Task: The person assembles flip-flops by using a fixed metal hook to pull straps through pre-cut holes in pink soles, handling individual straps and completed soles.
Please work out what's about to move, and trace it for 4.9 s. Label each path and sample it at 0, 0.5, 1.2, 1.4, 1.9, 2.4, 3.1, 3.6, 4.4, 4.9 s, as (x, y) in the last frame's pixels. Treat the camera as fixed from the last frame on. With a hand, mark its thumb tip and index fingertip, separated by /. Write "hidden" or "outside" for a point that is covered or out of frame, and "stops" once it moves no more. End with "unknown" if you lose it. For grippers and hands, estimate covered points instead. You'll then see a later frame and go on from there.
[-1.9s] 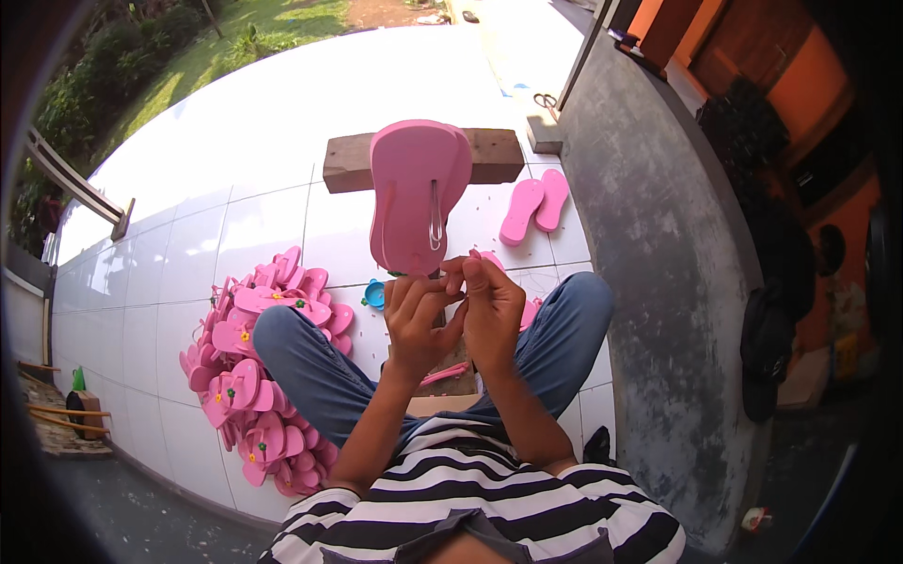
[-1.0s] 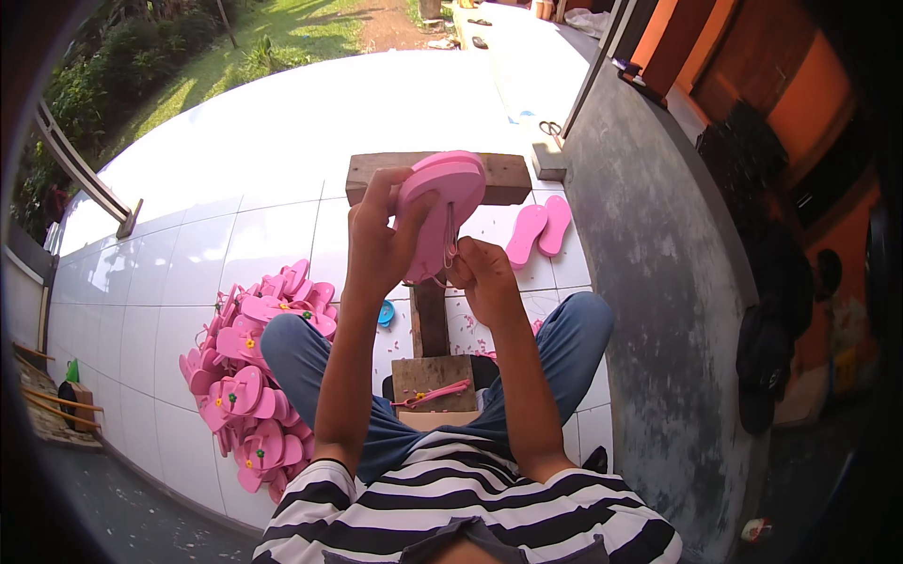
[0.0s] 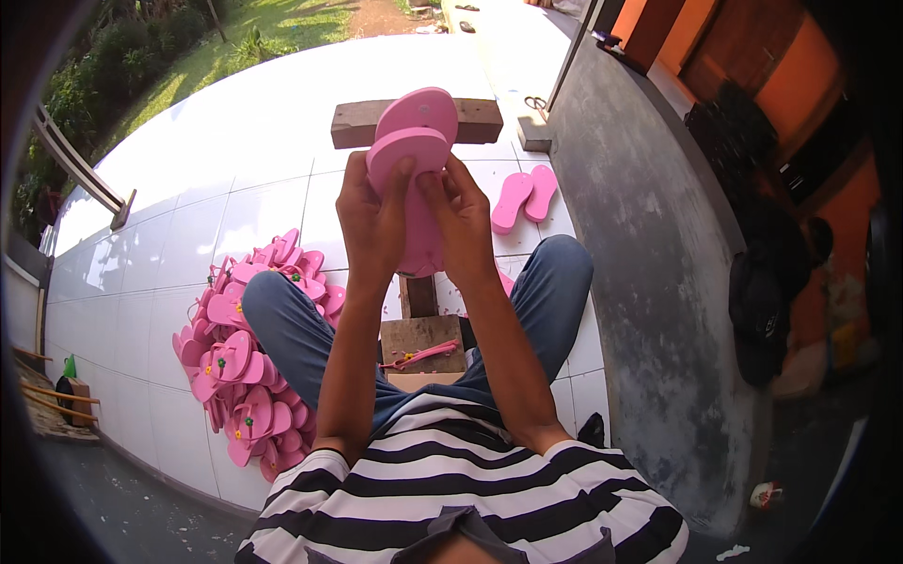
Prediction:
pink flip-flop sole: (415, 200) (414, 211) (414, 205) (422, 204) (434, 304) (426, 296) (577, 386) (576, 378) (574, 355) (574, 355)
pink strap with yellow flower: (423, 354) (423, 354) (423, 354) (423, 354) (423, 354) (423, 354) (446, 363) (437, 319) (474, 260) (445, 218)
pink strap with green flower: hidden hidden hidden hidden hidden (452, 336) (578, 388) hidden hidden hidden
left hand: (407, 165)/(399, 167) (406, 188)/(385, 186) (402, 172)/(391, 166) (410, 172)/(396, 171) (435, 275)/(418, 262) (394, 243)/(392, 242) (437, 365)/(431, 358) (421, 294)/(428, 285) (427, 250)/(436, 244) (375, 180)/(368, 171)
right hand: (427, 181)/(424, 152) (430, 210)/(419, 184) (429, 187)/(419, 162) (434, 190)/(425, 165) (445, 308)/(457, 270) (480, 326)/(471, 324) (569, 395)/(566, 398) (591, 307)/(596, 296) (546, 244)/(537, 237) (449, 215)/(445, 205)

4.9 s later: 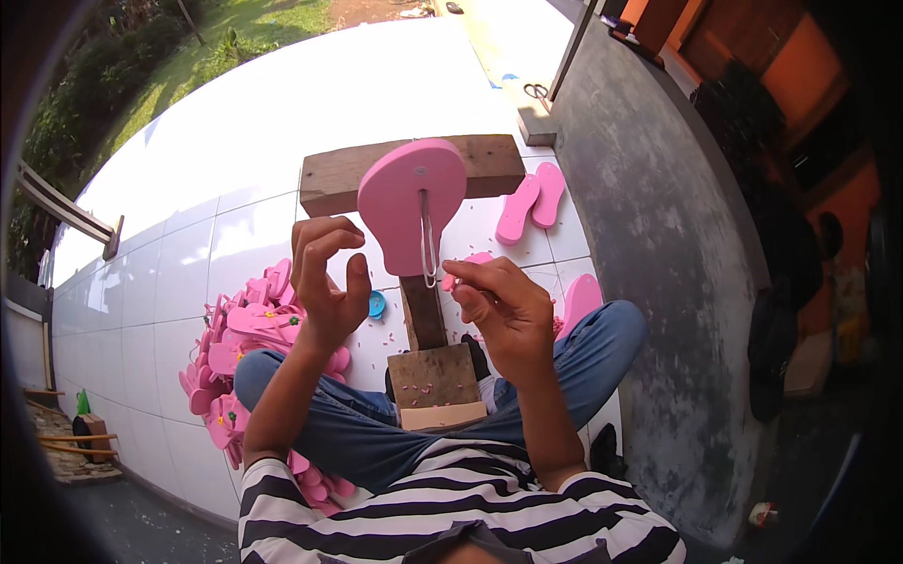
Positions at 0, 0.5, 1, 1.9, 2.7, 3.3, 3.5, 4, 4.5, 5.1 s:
pink flip-flop sole: (411, 204) (421, 206) (424, 204) (431, 253) (441, 279) (435, 286) (462, 416) (410, 356) (458, 317) (455, 300)
pink strap with yellow flower: (454, 281) (453, 290) (479, 329) (461, 327) (484, 341) (462, 358) (464, 475) (432, 402) (421, 364) (436, 352)
left hand: (367, 247)/(356, 235) (431, 175)/(418, 150) (438, 182)/(427, 163) (433, 241)/(421, 220) (427, 276)/(423, 249) (454, 285)/(447, 264) (479, 413)/(475, 382) (423, 336)/(413, 306) (400, 353)/(383, 329) (434, 310)/(421, 287)
right hand: (461, 291)/(454, 271) (445, 296)/(450, 282) (454, 277)/(452, 259) (433, 254)/(430, 226) (441, 288)/(443, 237) (417, 298)/(422, 239) (442, 417)/(449, 360) (435, 368)/(445, 367) (516, 303)/(489, 282) (450, 317)/(471, 285)

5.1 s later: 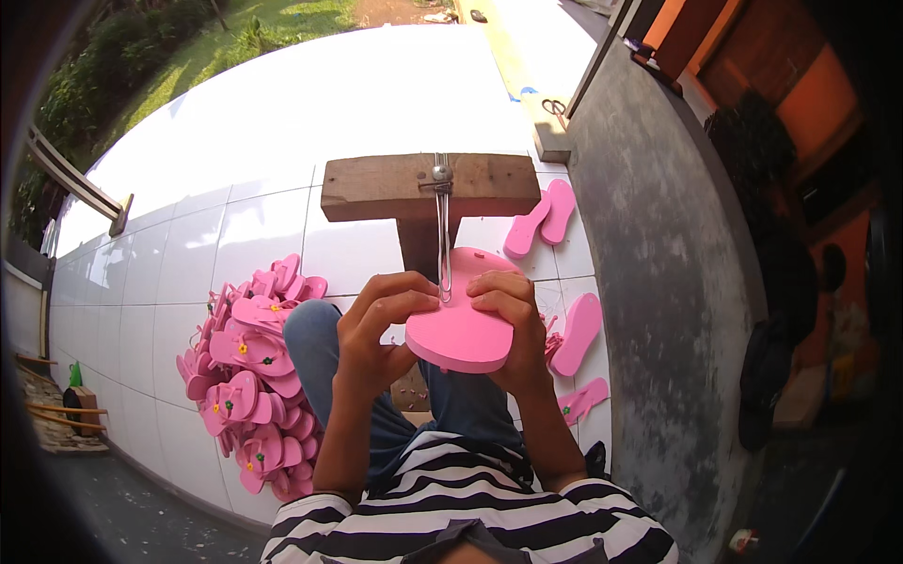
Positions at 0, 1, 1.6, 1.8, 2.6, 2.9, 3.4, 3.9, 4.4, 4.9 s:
pink flip-flop sole: (463, 313) (473, 208) (461, 220) (461, 220) (461, 220) (461, 220) (461, 220) (459, 221) (470, 216) (480, 253)
pink strap with yellow flower: (440, 362) (472, 338) (453, 334) (446, 337) (447, 323) (457, 325) (469, 345) (439, 331) (460, 289) (445, 349)
left hand: (442, 322)/(432, 299) (445, 206)/(426, 211) (464, 342)/(461, 336) (457, 352)/(461, 343) (401, 345)/(406, 308) (408, 326)/(421, 286) (478, 328)/(469, 339) (423, 159)/(417, 155) (457, 205)/(444, 195) (481, 237)/(492, 226)
right hand: (457, 329)/(479, 300) (457, 227)/(491, 206) (464, 334)/(470, 326) (464, 363)/(463, 351) (489, 378)/(483, 354) (529, 336)/(532, 315) (479, 332)/(464, 313) (460, 302)/(468, 290) (458, 278)/(461, 269) (495, 254)/(514, 200)

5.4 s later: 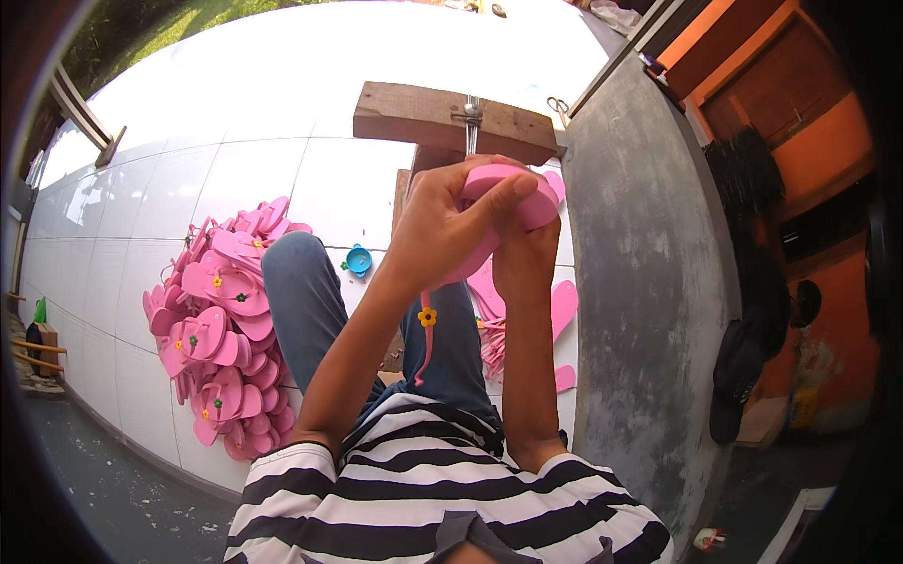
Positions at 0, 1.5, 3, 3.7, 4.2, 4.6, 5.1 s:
pink flip-flop sole: (497, 211) (511, 207) (438, 273) (454, 235) (472, 176) (459, 143) (459, 143)
pink strap with yellow flower: (427, 319) (444, 319) (438, 323) (422, 324) (410, 324) (409, 239) (488, 299)
left hand: (527, 181)/(527, 192) (527, 174)/(525, 181) (456, 287)/(426, 238) (473, 275)/(427, 224) (482, 186)/(450, 128) (417, 246)/(423, 221) (455, 311)/(474, 293)
right hand: (492, 192)/(493, 165) (481, 200)/(494, 164) (457, 291)/(466, 256) (474, 262)/(498, 244) (482, 216)/(500, 205) (401, 280)/(417, 248) (508, 289)/(494, 291)

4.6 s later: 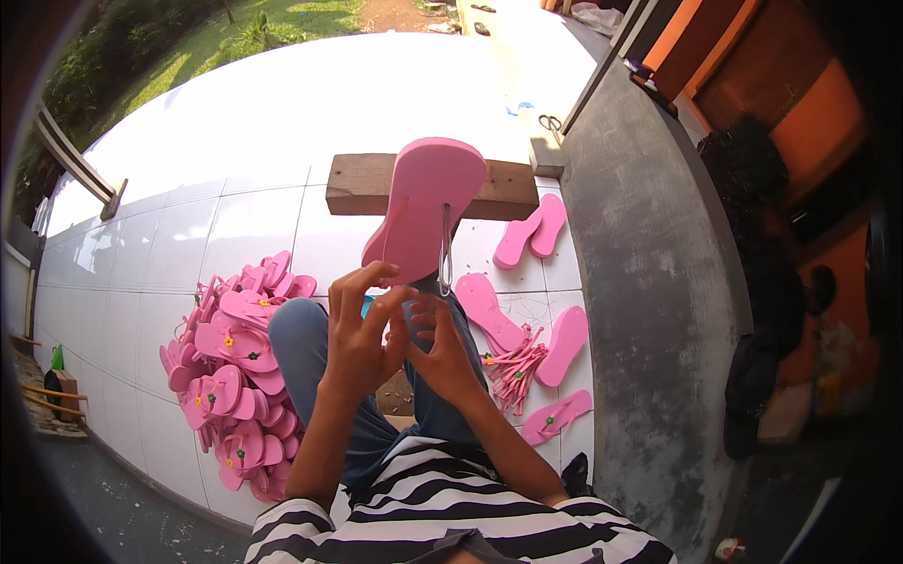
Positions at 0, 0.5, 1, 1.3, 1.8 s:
pink flip-flop sole: (423, 211) (423, 211) (423, 211) (422, 227) (434, 241)
pink strap with yellow flower: (401, 299) (481, 352) (454, 322) (438, 314) (430, 296)
left hand: (403, 314)/(404, 292) (450, 367)/(466, 350) (429, 315)/(423, 287) (431, 179)/(413, 154) (434, 219)/(429, 201)
right hand: (396, 340)/(410, 305) (501, 340)/(488, 342) (495, 279)/(466, 300) (479, 284)/(456, 318) (469, 268)/(452, 296)

